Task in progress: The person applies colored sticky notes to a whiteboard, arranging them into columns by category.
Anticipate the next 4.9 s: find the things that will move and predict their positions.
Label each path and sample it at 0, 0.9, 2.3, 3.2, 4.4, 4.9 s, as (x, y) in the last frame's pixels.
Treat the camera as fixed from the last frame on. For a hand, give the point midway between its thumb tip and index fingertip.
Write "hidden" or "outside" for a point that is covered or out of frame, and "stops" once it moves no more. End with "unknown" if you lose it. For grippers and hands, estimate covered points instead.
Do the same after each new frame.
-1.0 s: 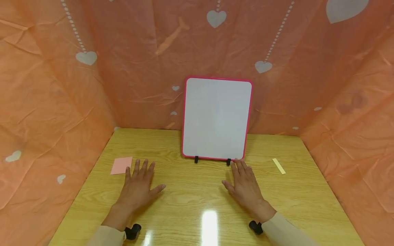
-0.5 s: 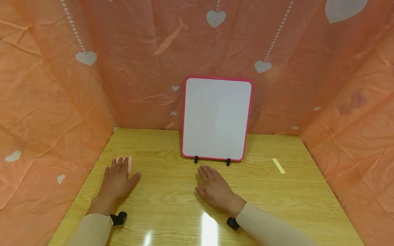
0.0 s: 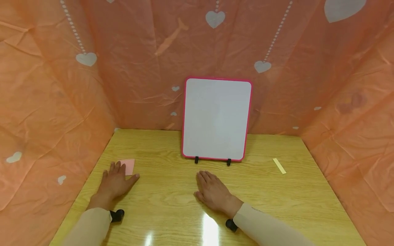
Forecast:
pink sticky note pad: (126, 167) (184, 179) (203, 190) (203, 193) stops
left hand: (129, 170) (185, 187) (197, 198) stops
right hand: (194, 183) (208, 184) (204, 197) (204, 196) (206, 189) (205, 189)

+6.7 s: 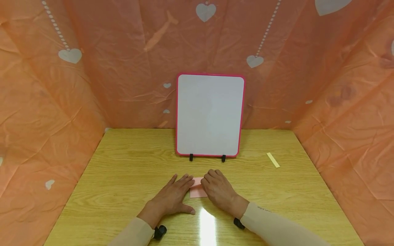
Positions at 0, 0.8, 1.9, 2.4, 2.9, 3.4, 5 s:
right hand: (203, 186) (203, 186) (201, 186) (201, 185) (202, 184) (202, 184) (202, 174)

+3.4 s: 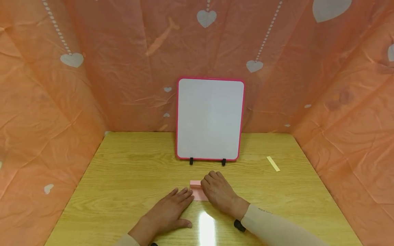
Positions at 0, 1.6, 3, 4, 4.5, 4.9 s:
single pink sticky note: (198, 184) (199, 180) (199, 176) (206, 144) (202, 123) (199, 114)
right hand: (202, 187) (202, 177) (204, 172) (208, 145) (205, 125) (203, 117)

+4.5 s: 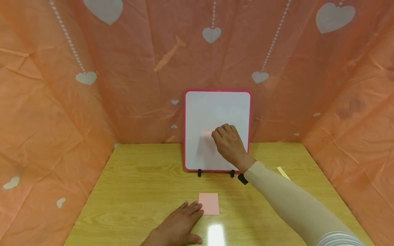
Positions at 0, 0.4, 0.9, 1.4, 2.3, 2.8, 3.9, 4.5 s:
single pink sticky note: (209, 133) (206, 124) (201, 120) (200, 117) (201, 117) (200, 118) (200, 121) (201, 123)
right hand: (213, 135) (211, 127) (206, 122) (204, 119) (204, 120) (204, 121) (203, 125) (203, 127)

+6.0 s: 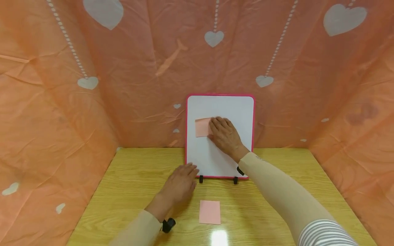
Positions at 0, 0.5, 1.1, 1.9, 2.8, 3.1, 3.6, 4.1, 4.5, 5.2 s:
left hand: (196, 177) (202, 137) (200, 132) (196, 132) (195, 132) (195, 133) (203, 131) unknown

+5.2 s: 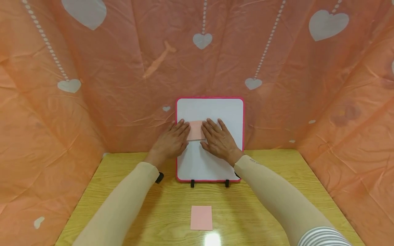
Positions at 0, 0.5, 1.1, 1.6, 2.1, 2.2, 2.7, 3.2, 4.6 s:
left hand: (187, 135) (185, 135) (191, 134) (186, 138) (184, 147) (183, 150) (185, 177) (190, 213) unknown
right hand: (200, 134) (199, 133) (199, 134) (199, 136) (200, 145) (201, 148) (206, 174) (206, 204) (204, 225)

